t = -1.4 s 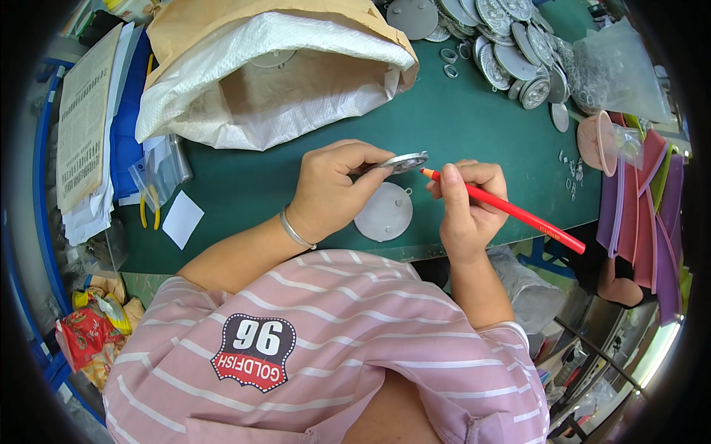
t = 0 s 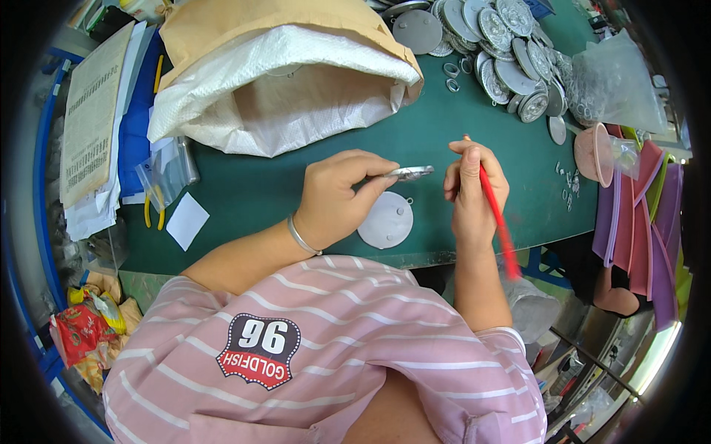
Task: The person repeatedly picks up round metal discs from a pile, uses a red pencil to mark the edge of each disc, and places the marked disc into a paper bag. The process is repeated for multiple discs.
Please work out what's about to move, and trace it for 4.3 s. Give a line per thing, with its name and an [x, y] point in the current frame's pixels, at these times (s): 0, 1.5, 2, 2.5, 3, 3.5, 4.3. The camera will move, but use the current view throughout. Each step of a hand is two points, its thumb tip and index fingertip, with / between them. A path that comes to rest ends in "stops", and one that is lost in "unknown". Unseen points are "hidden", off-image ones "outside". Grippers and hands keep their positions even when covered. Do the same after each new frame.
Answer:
red pencil: [493, 209] [469, 212] [476, 189] [428, 67] [502, 179] [478, 211] [476, 217]
round embossed metal disc: [404, 173] [427, 156] [382, 143] [353, 116] [326, 93] stops
round embossed metal disc: [418, 31] [418, 31] [418, 31] [416, 28] [472, 111] [402, 166] [396, 180]
left hand: [388, 179]/[393, 169] [383, 154]/[396, 147] [338, 140]/[341, 120] [298, 99]/[287, 69] [388, 157]/[402, 161] [391, 199]/[410, 129] [406, 187]/[415, 151]
right hand: [467, 148]/[452, 151] [449, 172]/[457, 183] [465, 151]/[473, 157] [424, 42]/[439, 48] [485, 121]/[503, 148] [448, 168]/[466, 177] [448, 177]/[439, 161]

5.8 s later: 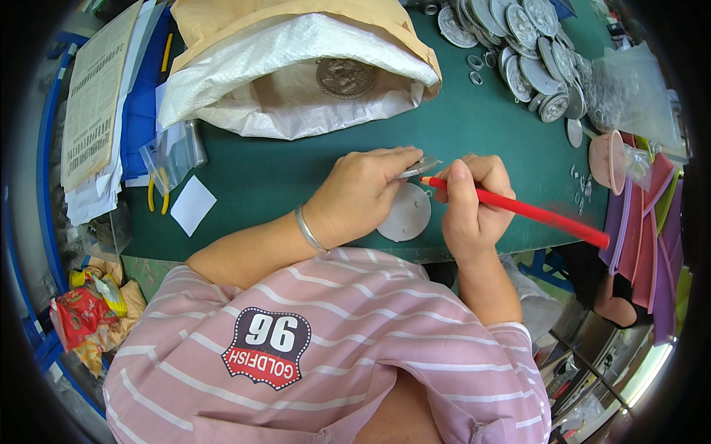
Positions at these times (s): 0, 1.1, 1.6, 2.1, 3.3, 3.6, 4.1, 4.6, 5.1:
red pencil: [515, 208] [476, 202] [478, 214] [468, 215] [490, 208] [481, 213] [504, 216] [509, 198] [515, 51]
round embossed metal disc: [416, 170] [434, 159] [444, 170] [435, 165] [443, 134] [441, 132] [387, 154] hidden hidden
left hand: [398, 178]/[419, 151] [402, 169]/[404, 152] [410, 181]/[415, 159] [408, 167]/[413, 136] [389, 131]/[394, 106] [385, 128]/[396, 102] [341, 95]/[418, 107] [272, 8]/outside [348, 66]/[332, 37]
right hand: [450, 162]/[456, 182] [443, 169]/[477, 169] [450, 177]/[488, 180] [437, 177]/[478, 189] [479, 157]/[502, 165] [473, 156]/[500, 167] [496, 148]/[513, 159] [505, 141]/[519, 155] [515, 42]/[533, 40]

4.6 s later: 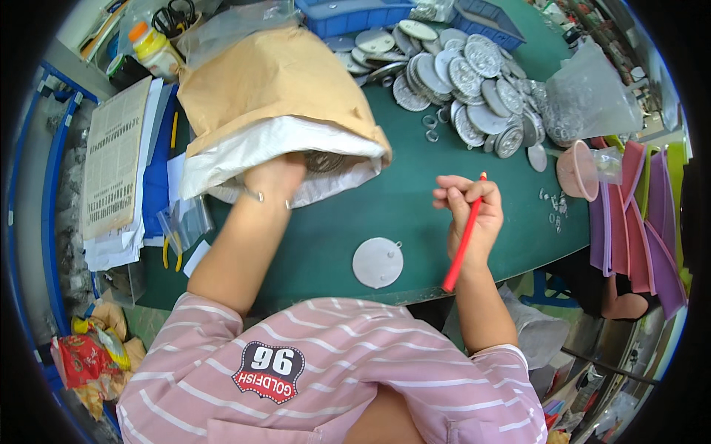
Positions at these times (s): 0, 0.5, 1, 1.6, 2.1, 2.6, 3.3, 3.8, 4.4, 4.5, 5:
red pencil: [465, 233] [461, 100] [427, 244] [444, 249] [439, 250] [443, 249] [468, 217] [459, 205] [467, 216] [455, 230] [464, 236]
round embossed metal disc: [464, 77] [463, 75] [391, 199] [388, 220] [389, 224] [389, 223] [402, 196] [407, 187] [402, 187] [393, 192] [393, 206]
left hand: [255, 105]/[274, 87] [317, 149]/[303, 125] [337, 166]/[399, 175] [344, 171]/[405, 182] [398, 234]/[412, 193] [387, 213]/[405, 188] [381, 196]/[396, 190] [353, 174]/[391, 180] [380, 193]/[391, 178] [380, 195]/[384, 175] [377, 197]/[379, 184]
right hand: [453, 186]/[467, 195] [460, 91]/[474, 85] [408, 222]/[415, 214] [423, 209]/[440, 214] [419, 215]/[438, 217] [420, 211]/[439, 215] [431, 175]/[447, 182] [426, 163]/[449, 168] [432, 175]/[450, 185] [421, 186]/[440, 196] [422, 203]/[442, 209]

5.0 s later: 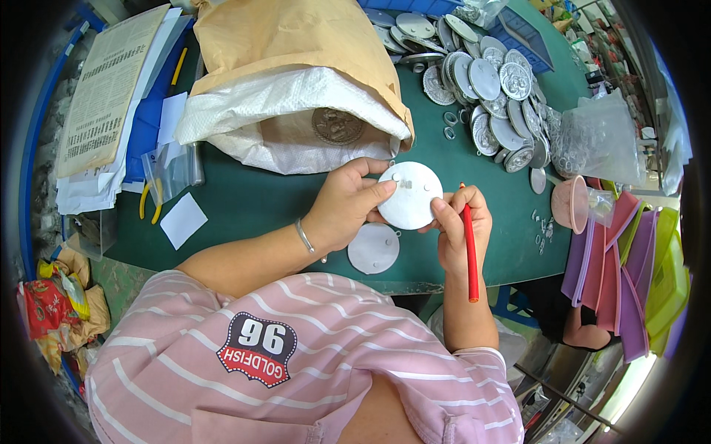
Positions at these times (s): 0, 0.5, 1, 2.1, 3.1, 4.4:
red pencil: [470, 242] [459, 227] [484, 195] [433, 231] [441, 260] [438, 248]
round embossed metal disc: [409, 195] [408, 195] [454, 137] [409, 199] [403, 206] [400, 210]
left hand: [393, 183]/[395, 169] [392, 184]/[393, 170] [380, 155]/[406, 157] [409, 215]/[396, 215] [403, 219]/[412, 204] [397, 216]/[402, 204]
right hand: [436, 200]/[454, 210] [426, 188]/[448, 194] [469, 150]/[493, 166] [402, 203]/[437, 202] [425, 219]/[454, 232] [416, 226]/[450, 225]

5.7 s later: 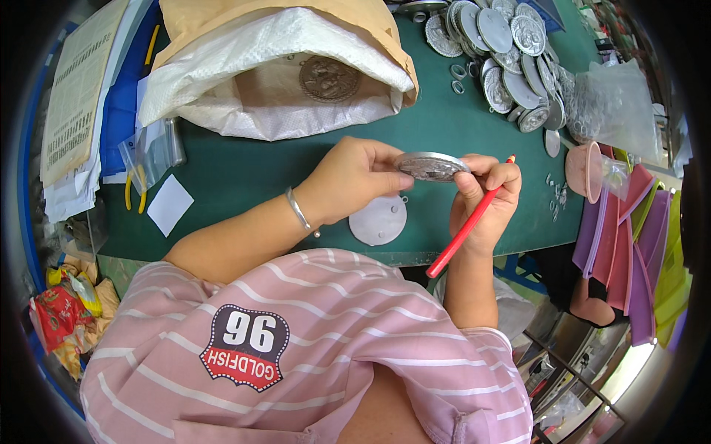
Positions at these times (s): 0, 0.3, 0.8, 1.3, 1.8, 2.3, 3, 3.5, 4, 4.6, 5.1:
red pencil: [472, 219] [468, 224] [467, 217] [463, 218] [467, 226] [443, 192] outside [422, 2] [508, 118] [464, 226] [452, 221]
round embossed metal disc: [431, 166] [430, 161] [420, 159] [420, 163] [413, 173] [415, 171] outside outside outside hidden hidden
round embossed metal disc: hidden hidden hidden hidden hidden hidden hidden hidden [479, 51] [417, 174] [420, 181]
left hand: [407, 185]/[414, 166] [391, 153]/[413, 131] [399, 167]/[414, 122] [400, 164]/[414, 127] [399, 150]/[413, 142] [403, 161]/[410, 141] [388, 148]/[395, 140] [393, 149]/[400, 142] [366, 107]/[412, 107] [405, 176]/[416, 145] [407, 186]/[420, 165]
right hand: [457, 177]/[487, 186] [447, 185]/[481, 193] [455, 167]/[472, 175] [447, 172]/[469, 177] [452, 175]/[471, 182] [427, 160]/[452, 160] outside outside [493, 62]/[523, 87] [461, 175]/[479, 188] [439, 190]/[469, 203]

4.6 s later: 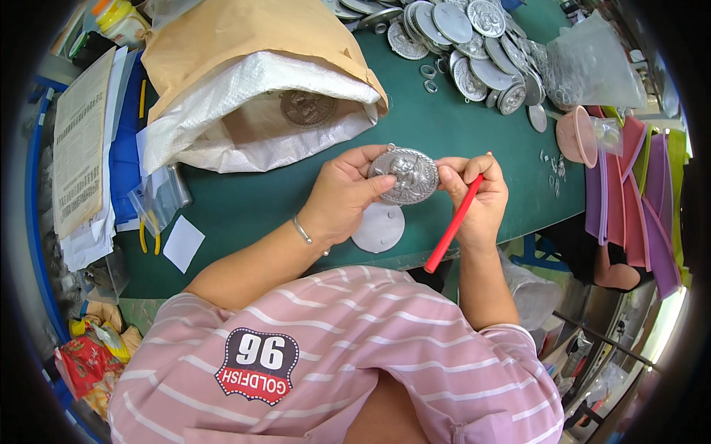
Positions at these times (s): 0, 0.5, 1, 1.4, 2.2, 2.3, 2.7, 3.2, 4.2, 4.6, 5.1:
red pencil: [458, 216] [442, 213] [451, 214] [441, 219] [470, 218] [473, 218] [455, 220] [468, 206] [438, 216] [437, 216] [454, 233]
round embossed metal disc: [403, 176] [405, 183] [411, 174] [390, 185] [420, 177] [424, 178] [418, 181] [403, 166] [369, 169] [393, 163] [402, 178]
left hand: [392, 181]/[398, 150] [396, 190]/[403, 168] [385, 185]/[389, 173] [393, 194]/[398, 179] [394, 194]/[395, 183] [395, 194]/[396, 185] [394, 191]/[393, 175] [365, 145]/[382, 147] [330, 118]/[390, 118] [375, 164]/[388, 140] [381, 155]/[409, 160]
right hand: [445, 169]/[465, 178] [424, 187]/[455, 193] [424, 192]/[462, 190] [414, 187]/[450, 195] [449, 181]/[479, 185] [453, 182]/[481, 183] [434, 189]/[463, 188] [441, 167]/[457, 170] [414, 182]/[444, 184] [419, 175]/[451, 187] [433, 192]/[463, 208]

